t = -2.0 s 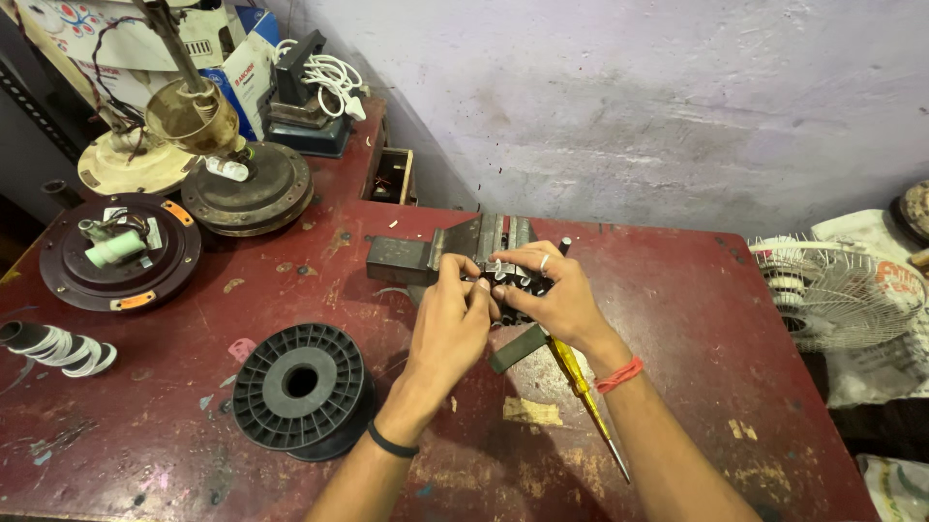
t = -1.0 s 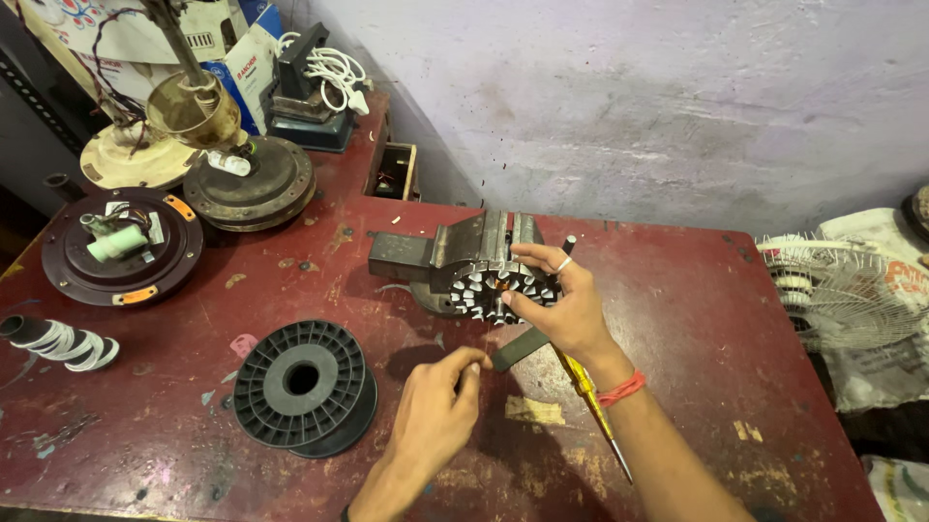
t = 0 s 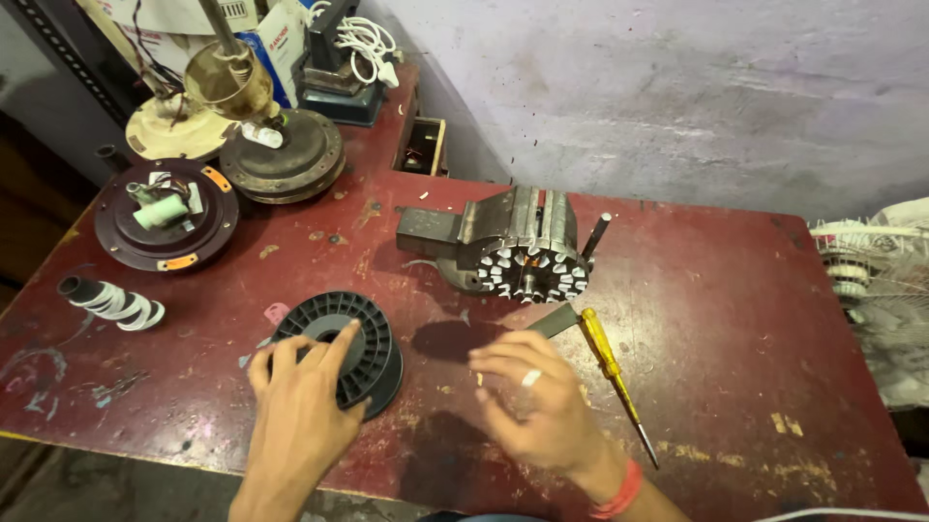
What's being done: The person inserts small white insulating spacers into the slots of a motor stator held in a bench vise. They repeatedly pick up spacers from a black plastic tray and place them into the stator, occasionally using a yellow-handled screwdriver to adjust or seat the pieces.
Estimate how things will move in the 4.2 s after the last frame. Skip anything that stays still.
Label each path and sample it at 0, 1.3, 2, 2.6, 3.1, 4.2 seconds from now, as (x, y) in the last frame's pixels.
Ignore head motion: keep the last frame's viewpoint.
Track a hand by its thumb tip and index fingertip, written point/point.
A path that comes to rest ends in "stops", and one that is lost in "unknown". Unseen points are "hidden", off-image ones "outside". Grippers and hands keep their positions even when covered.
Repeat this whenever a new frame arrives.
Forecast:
black plastic spool of copper wire: (338, 352) (302, 370) (309, 359) stops
left hand: (364, 404)/(359, 317) (320, 372)/(282, 317) (406, 323)/(377, 290) (524, 350)/(524, 350) (522, 257)/(523, 275) (508, 261)/(512, 282)
right hand: (481, 392)/(472, 360) (534, 369)/(527, 363) (471, 509)/(481, 505) (553, 312)/(547, 281) (543, 274)/(545, 260) (522, 266)/(516, 239)

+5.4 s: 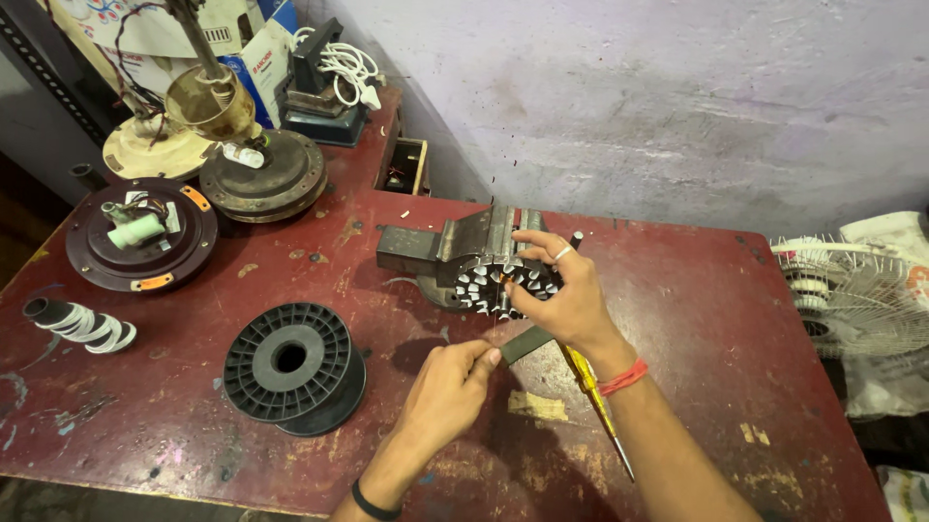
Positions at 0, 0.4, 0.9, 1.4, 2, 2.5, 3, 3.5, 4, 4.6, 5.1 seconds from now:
left hand: (496, 349)/(492, 363) (493, 365)/(483, 383) (489, 381)/(479, 398) (484, 389)/(482, 398) (519, 411)/(511, 421) (492, 269)/(501, 304) (497, 291)/(500, 324) (497, 298)/(502, 331) (484, 341)/(488, 373) (478, 426)/(473, 438) (433, 380)/(422, 294)
right hand: (513, 290)/(518, 239) (509, 284)/(532, 251) (511, 278)/(535, 249) (506, 276)/(530, 251) (503, 299)/(501, 284) (517, 275)/(545, 248) (512, 278)/(512, 246) (513, 281)/(507, 251) (514, 294)/(511, 260) (510, 275)/(535, 244) (604, 397)/(618, 367)

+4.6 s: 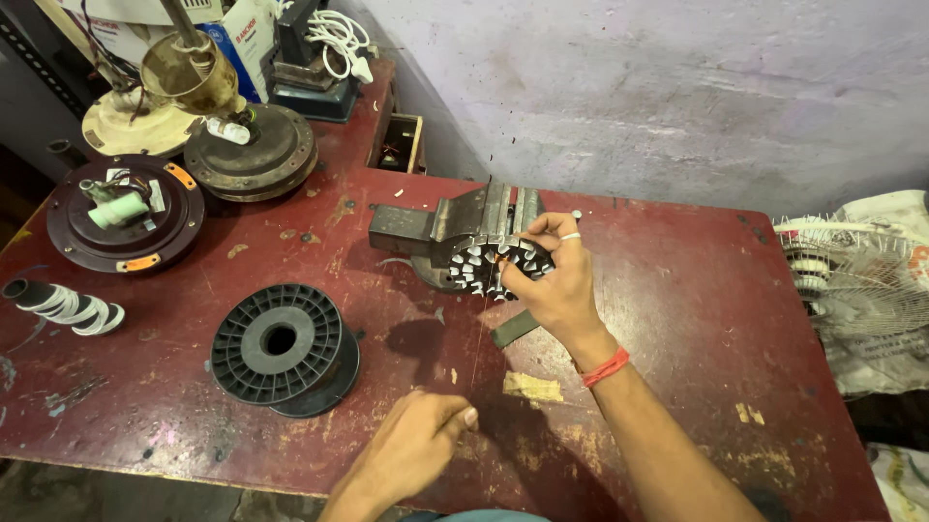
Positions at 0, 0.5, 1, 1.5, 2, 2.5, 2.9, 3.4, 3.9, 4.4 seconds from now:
yellow-handled screwdriver: (587, 377) (585, 374) (659, 347) (662, 262) (580, 224) (532, 200) (512, 184) (528, 174) (654, 301) (551, 390)
left hand: (471, 414)/(466, 425) (423, 369)/(412, 281) (514, 277)/(526, 235) (495, 274)/(514, 228) (496, 273)/(505, 230) (487, 273)/(506, 220) (487, 276)/(507, 225) (495, 277)/(507, 224) (501, 273)/(493, 224) (500, 275)/(496, 227)
right hand: (504, 260)/(530, 227) (599, 382)/(613, 352) (654, 383)/(651, 377) (603, 272)/(617, 253) (537, 245)/(544, 232) (509, 238)/(521, 219) (501, 233)/(499, 222) (513, 227)/(508, 227) (575, 284)/(575, 271) (524, 327)/(523, 316)

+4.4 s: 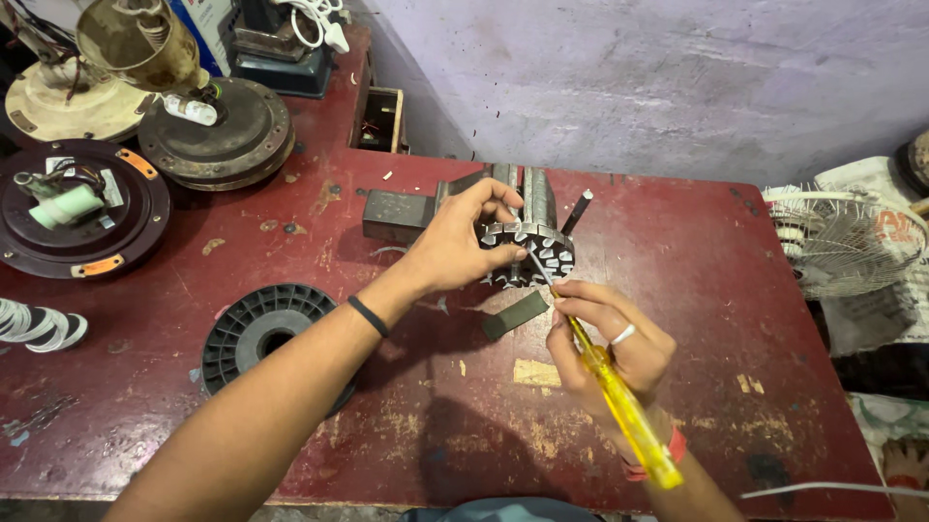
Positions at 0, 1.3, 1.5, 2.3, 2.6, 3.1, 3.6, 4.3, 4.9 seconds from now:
yellow-handled screwdriver: (607, 380) (594, 366) (658, 382) (629, 361) (653, 370) stops
left hand: (522, 257)/(517, 206) (523, 252)/(522, 205) (510, 234)/(525, 180) (501, 287)/(475, 254) (530, 359)/(536, 351) (523, 281)/(525, 295) (514, 233)/(515, 266) (510, 246)/(511, 275) (506, 273)/(505, 304)
right hand: (563, 313)/(564, 301) (554, 304)/(556, 291) (602, 302)/(603, 300) (614, 346)/(635, 329) (593, 295)/(603, 260) (543, 259)/(548, 242) (536, 250)/(544, 216) (524, 257)/(524, 216) (537, 238)/(530, 218)

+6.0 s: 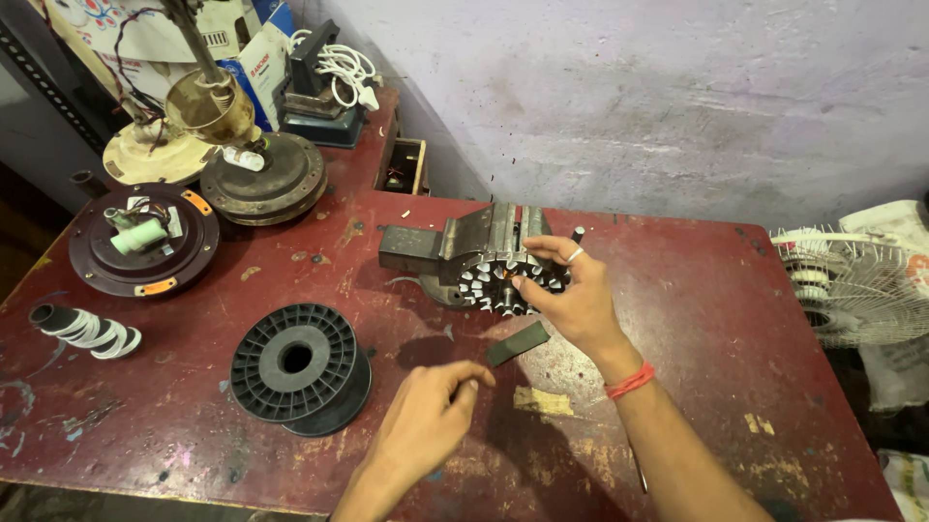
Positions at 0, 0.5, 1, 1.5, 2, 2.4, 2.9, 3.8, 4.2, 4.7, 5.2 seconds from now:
left hand: (471, 384)/(486, 383) (493, 363)/(502, 370) (493, 268)/(495, 299) (497, 265)/(502, 296) (494, 275)/(496, 309) (490, 315)/(497, 336) (472, 378)/(487, 370) (498, 282)/(514, 229) (503, 283)/(514, 250) (503, 282)/(512, 255) (394, 348)/(406, 266)
right hand: (515, 280)/(523, 242) (509, 300)/(509, 284) (512, 280)/(524, 260) (514, 280)/(518, 241) (503, 282)/(497, 253) (511, 291)/(512, 263) (513, 293)/(527, 241) (513, 278)/(535, 254) (514, 280)/(535, 258) (512, 279)/(534, 256) (554, 383)/(553, 374)

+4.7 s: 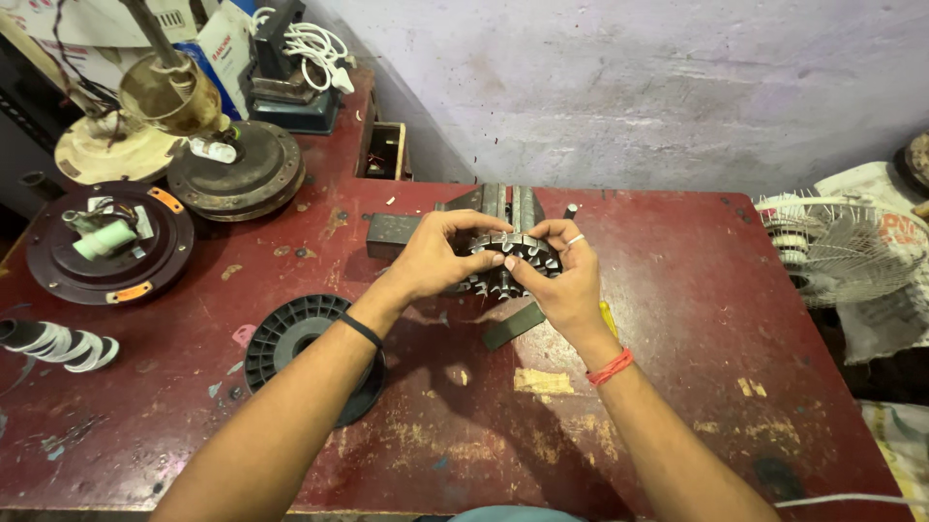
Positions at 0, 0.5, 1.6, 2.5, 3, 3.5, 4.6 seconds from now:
black plastic spool of copper wire: (315, 360) (315, 360) (260, 363) (315, 360) stops
left hand: (501, 260)/(507, 232) (396, 335)/(403, 249) (264, 364)/(208, 318) (486, 310)/(479, 289) (528, 346)/(529, 347) (488, 235)/(490, 265) (495, 265)/(500, 292)
right hand: (510, 257)/(530, 232) (560, 358)/(559, 349) (545, 410)/(535, 406) outside (517, 302)/(508, 274) (516, 253)/(526, 231) (509, 268)/(500, 242)

